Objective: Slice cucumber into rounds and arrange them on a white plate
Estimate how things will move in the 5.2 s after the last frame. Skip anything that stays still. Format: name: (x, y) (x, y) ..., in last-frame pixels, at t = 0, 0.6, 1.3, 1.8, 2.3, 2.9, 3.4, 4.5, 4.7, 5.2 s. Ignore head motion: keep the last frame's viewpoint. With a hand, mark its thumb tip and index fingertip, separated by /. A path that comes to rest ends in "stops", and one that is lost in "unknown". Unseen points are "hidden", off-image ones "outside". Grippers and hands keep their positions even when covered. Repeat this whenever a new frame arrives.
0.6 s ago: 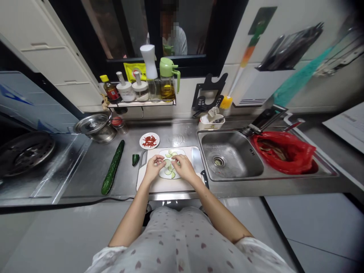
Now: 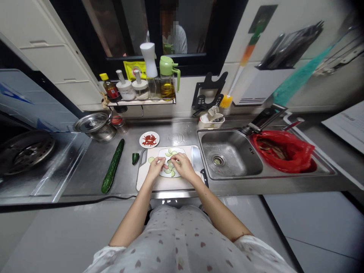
thin cucumber slice: (168, 159) (166, 159) (163, 158) (161, 158) (162, 158) (162, 158) (163, 161) (164, 162) stops
left hand: (166, 157)/(166, 159) (167, 160)/(163, 155) (164, 159)/(160, 153) (162, 159)/(159, 155) (160, 160)/(160, 154) (161, 159)/(161, 155) (161, 159)/(161, 156) (161, 158)/(160, 155) (161, 159)/(161, 156) (153, 157)/(152, 154)
right hand: (172, 160)/(170, 161) (170, 161)/(168, 163) (167, 161)/(166, 163) (165, 162)/(163, 163) (165, 160)/(165, 162) (165, 160)/(165, 160) (163, 164)/(165, 163) (166, 163)/(166, 163) (165, 163)/(165, 163) (169, 161)/(168, 159)

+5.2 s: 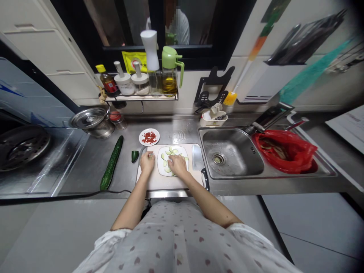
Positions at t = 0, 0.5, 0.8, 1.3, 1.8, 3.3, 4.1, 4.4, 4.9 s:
thin cucumber slice: hidden (151, 158) (151, 158) (151, 158) (152, 159) (167, 156) (163, 158) stops
left hand: (153, 155)/(152, 152) (145, 160)/(144, 157) (150, 159)/(148, 156) (150, 159)/(148, 156) (150, 159)/(150, 157) (165, 159)/(164, 154) (161, 160)/(158, 158) stops
right hand: (169, 160)/(169, 158) (182, 168)/(181, 168) (182, 170)/(181, 170) (182, 171)/(180, 170) (182, 171)/(180, 170) (172, 157)/(170, 156) (169, 156)/(167, 156) stops

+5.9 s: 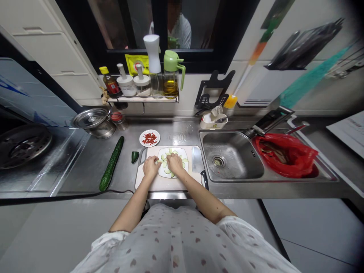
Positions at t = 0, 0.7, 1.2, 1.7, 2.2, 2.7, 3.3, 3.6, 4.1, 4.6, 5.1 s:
small red chili piece: hidden hidden hidden hidden hidden hidden hidden hidden hidden (143, 141) (161, 143)
left hand: (160, 162)/(158, 160) (160, 159)/(158, 157) (162, 159)/(160, 156) (162, 159)/(159, 156) (162, 159)/(160, 156) (163, 158)/(159, 156) (145, 145)/(143, 144) (142, 142)/(142, 142) (141, 141)/(142, 140) (141, 140)/(142, 140) (161, 144)/(161, 144)
right hand: (168, 159)/(168, 159) (170, 156)/(170, 156) (170, 158)/(169, 159) (169, 158)/(169, 159) (170, 157)/(169, 158) (178, 161)/(176, 161) (180, 162)/(178, 162) (181, 163)/(178, 163) (182, 163)/(180, 163) (183, 163)/(180, 163) (180, 153)/(177, 154)

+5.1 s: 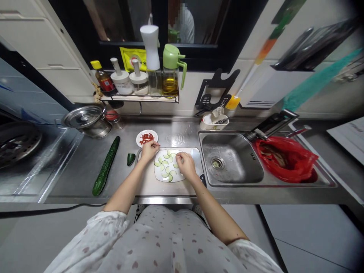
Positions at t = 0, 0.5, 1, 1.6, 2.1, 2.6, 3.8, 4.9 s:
small red chili piece: (159, 146) (170, 152) (170, 153) (169, 154) (170, 153) (170, 153) (170, 155) hidden
small red chili piece: hidden hidden hidden hidden hidden hidden (146, 142) (173, 152)
left hand: (158, 146)/(158, 146) (167, 153)/(168, 152) (168, 154)/(169, 153) (167, 153)/(168, 153) (168, 154)/(169, 153) (168, 154)/(169, 153) (148, 144)/(148, 144) (172, 153)/(171, 151)
right hand: (178, 156)/(175, 157) (172, 152)/(171, 152) (172, 152)/(171, 154) (171, 154)/(171, 155) (172, 154)/(171, 155) (172, 154)/(171, 155) (181, 160)/(179, 161) (176, 154)/(174, 154)

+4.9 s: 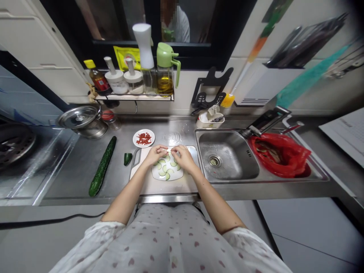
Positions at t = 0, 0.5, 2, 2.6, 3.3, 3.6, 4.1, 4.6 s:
small red chili piece: (169, 150) (173, 154) (176, 161) (177, 163) hidden hidden hidden hidden
left hand: (169, 151)/(167, 149) (172, 154)/(173, 151) (175, 162)/(174, 160) (172, 159)/(172, 157) (140, 145)/(140, 144) (136, 143)/(137, 141) (138, 142)/(138, 142) (139, 140)/(140, 140)
right hand: (172, 152)/(170, 152) (175, 156)/(174, 157) (179, 161)/(178, 161) (181, 159)/(179, 159) (179, 161)/(177, 162) (180, 162)/(178, 163) stops

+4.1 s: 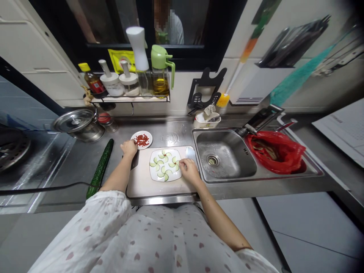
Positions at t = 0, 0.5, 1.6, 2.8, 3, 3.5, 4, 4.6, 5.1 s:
small red chili piece: hidden hidden (137, 141) (140, 138) (141, 138) (141, 140) (150, 147) (160, 161) (163, 170)
left hand: (136, 143)/(135, 144) (136, 142)/(137, 142) (136, 143)/(137, 140) (140, 136)/(140, 135) (139, 136)/(139, 136) (139, 140)/(139, 138) (150, 145)/(148, 143) (158, 161)/(157, 158) (161, 171)/(162, 170)
right hand: (181, 163)/(179, 164) (180, 163)/(178, 164) (171, 168)/(168, 169) (142, 138)/(142, 140) (145, 137)/(143, 138) (145, 140)/(140, 139) (151, 147)/(151, 149) (166, 167)/(165, 169) (166, 172)/(166, 173)

